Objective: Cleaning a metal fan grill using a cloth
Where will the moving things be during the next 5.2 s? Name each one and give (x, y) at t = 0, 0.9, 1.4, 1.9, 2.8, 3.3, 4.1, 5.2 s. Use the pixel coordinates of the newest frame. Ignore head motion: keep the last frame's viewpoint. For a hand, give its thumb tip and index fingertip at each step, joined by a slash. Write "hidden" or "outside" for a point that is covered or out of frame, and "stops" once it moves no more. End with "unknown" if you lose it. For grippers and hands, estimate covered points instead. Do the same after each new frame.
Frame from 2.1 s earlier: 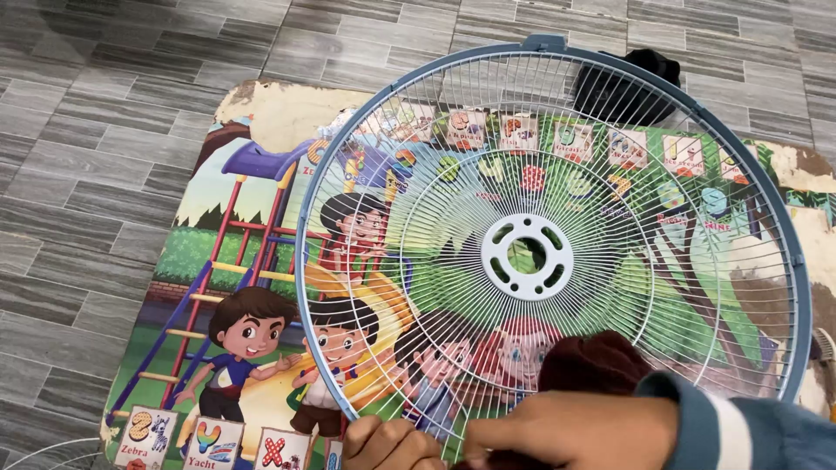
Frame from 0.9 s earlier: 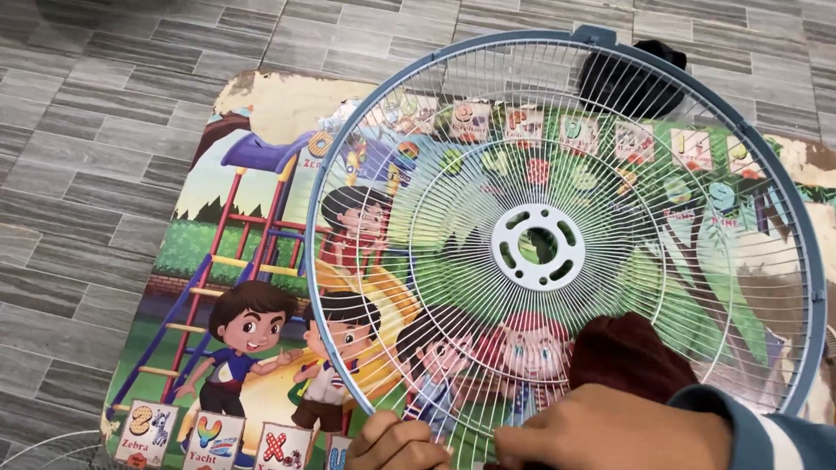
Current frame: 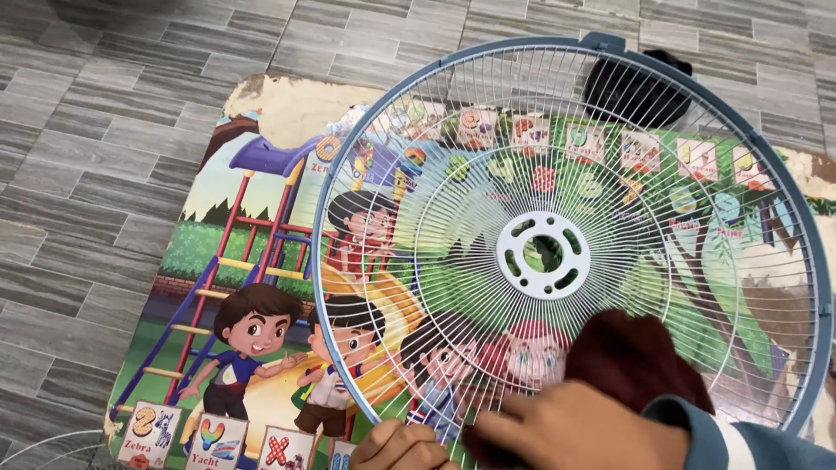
dark maroon cloth: (627, 363) (648, 336) (627, 365) (663, 333) (647, 348) (663, 336) (666, 308) (656, 348)
left hand: (458, 444)/(446, 451) (464, 441)/(455, 463) (459, 440)/(448, 467) (471, 452)/(448, 469) (473, 456)/outside (435, 438)/outside (451, 463)/outside (455, 462)/outside
right hand: (512, 449)/(495, 423) (546, 387)/(509, 348) outside (584, 306)/(562, 259) (595, 377)/(549, 326) (598, 436)/(544, 390) (552, 311)/(530, 269) (543, 416)/(521, 393)

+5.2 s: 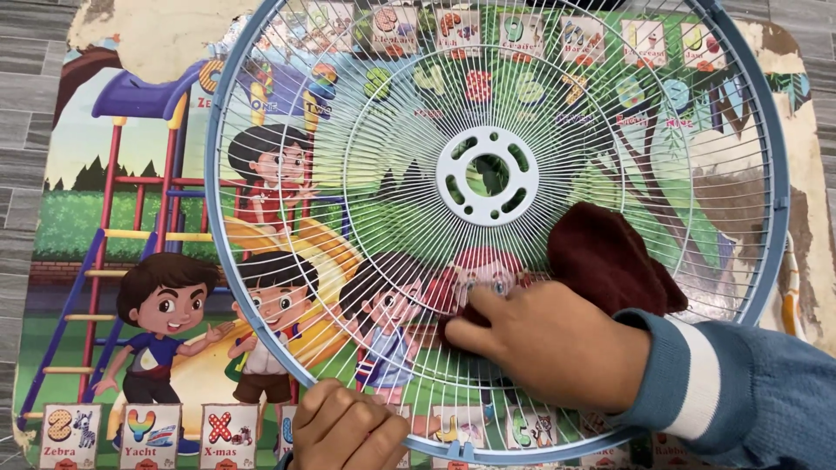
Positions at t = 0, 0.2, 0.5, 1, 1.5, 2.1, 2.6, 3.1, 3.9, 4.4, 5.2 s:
dark maroon cloth: (604, 264) (597, 278) (593, 279) (619, 233) (601, 284) (613, 239) (600, 259) (591, 271) (610, 248) (588, 279) (583, 295)
left hand: (409, 408)/(401, 422) (410, 405)/(401, 422) (415, 416)/(405, 418) (409, 406)/(403, 422) (415, 420)/(407, 420) (404, 406)/(402, 425) (409, 413)/(402, 421) (417, 408)/(402, 427) (432, 410)/(411, 408) (429, 413)/(410, 411) (414, 416)/(408, 413)
right hand: (496, 345)/(472, 327) (514, 406)/(482, 384) (552, 418)/(509, 410) (499, 264)/(480, 244) (500, 396)/(477, 376) (504, 217)/(486, 188) (505, 344)/(467, 317) (567, 407)/(515, 390) (480, 290)/(465, 275) (494, 255)/(460, 230) (519, 436)/(475, 417)

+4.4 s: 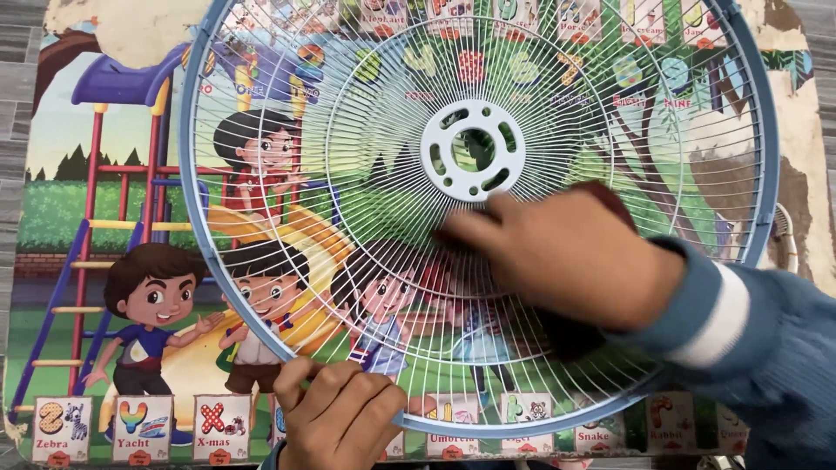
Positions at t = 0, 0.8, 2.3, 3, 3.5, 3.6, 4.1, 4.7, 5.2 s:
dark maroon cloth: (581, 261) (575, 277) (598, 233) (588, 249) (579, 257) (572, 273) (613, 300) (594, 234) (591, 222)
left hand: (421, 397)/(402, 395) (407, 400)/(401, 397) (404, 399)/(398, 393) (420, 400)/(398, 402) (416, 390)/(395, 400) (413, 392)/(393, 398) (408, 404)/(416, 416) (425, 411)/(426, 408) (437, 409)/(418, 413)
right hand: (486, 238)/(451, 213) (510, 418)/(467, 400) (497, 300)/(472, 281) (504, 301)/(465, 266) (464, 327)/(433, 318) (476, 389)/(445, 370) (532, 297)/(479, 279) (474, 296)/(461, 285) (471, 217)/(451, 190)

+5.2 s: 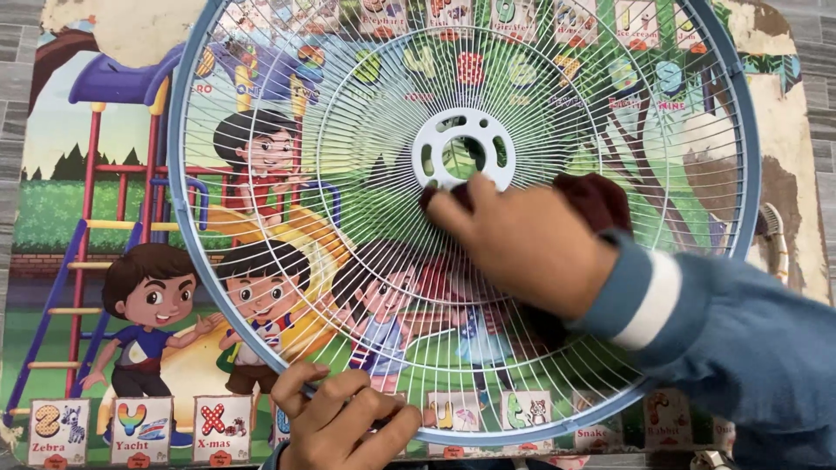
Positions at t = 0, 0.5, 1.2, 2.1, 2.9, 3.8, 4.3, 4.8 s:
dark maroon cloth: (585, 222) (579, 255) (574, 233) (565, 298) (559, 274) (577, 231) (577, 239) (562, 257)
left hand: (433, 408)/(414, 412) (428, 409)/(415, 409) (427, 407)/(411, 408) (422, 410)/(413, 411) (405, 406)/(396, 409) (404, 406)/(383, 420) (400, 406)/(380, 418) (402, 405)/(376, 423)
right hand: (467, 217)/(446, 190) (465, 326)/(444, 313) (469, 208)/(451, 178) (467, 324)/(439, 289) (507, 413)/(460, 400) (477, 277)/(445, 256) (465, 300)/(422, 275) (475, 385)/(455, 363)

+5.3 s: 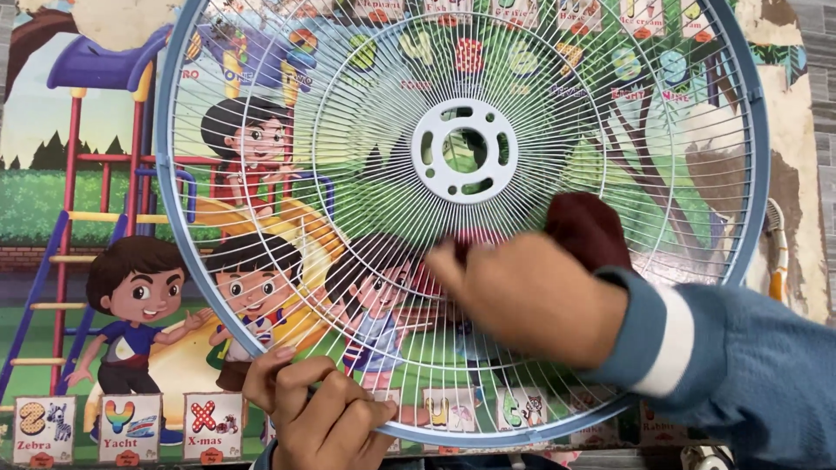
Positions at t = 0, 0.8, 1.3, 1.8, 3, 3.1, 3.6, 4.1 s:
dark maroon cloth: (584, 238) (576, 243) (554, 279) (557, 261) (584, 230) (579, 239) (586, 239) (575, 257)
left hand: (401, 398)/(373, 419) (400, 399)/(377, 418) (396, 399)/(372, 423) (395, 404)/(386, 409) (417, 403)/(401, 409) (404, 394)/(398, 407) (405, 390)/(396, 404) (405, 393)/(389, 408)
right hand: (457, 270)/(454, 253) (452, 308)/(445, 293) (472, 432)/(454, 409) (433, 307)/(427, 290) (484, 302)/(468, 281) (480, 259)/(474, 240) (475, 280)/(474, 271) (490, 386)/(450, 358)

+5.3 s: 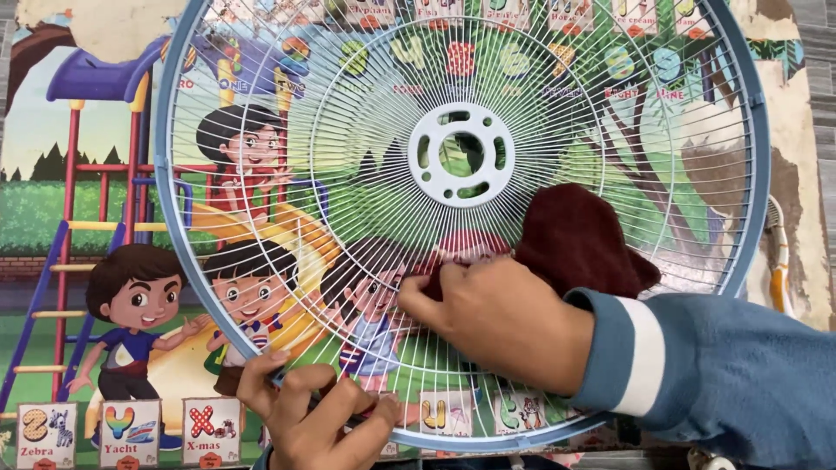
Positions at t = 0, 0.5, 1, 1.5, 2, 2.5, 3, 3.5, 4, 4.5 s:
dark maroon cloth: (577, 243) (555, 285) (598, 245) (573, 213) (548, 253) (550, 205) (527, 244) (518, 227) (516, 219) (511, 231)
left hand: (400, 385)/(381, 407) (398, 400)/(389, 407) (341, 390)/(329, 387) (361, 363)/(344, 380) (361, 361)/(338, 386) (365, 379)/(353, 401) (364, 377)/(358, 395) (368, 382)/(354, 401) stops
right hand: (443, 301)/(425, 279) (474, 433)/(441, 410) (544, 278)/(524, 239) (427, 247)/(401, 222) (473, 391)/(438, 376) (416, 176)/(394, 158) (403, 163)/(407, 137) (420, 100)/(434, 93) (437, 84)/(460, 78) (428, 96)/(450, 91)

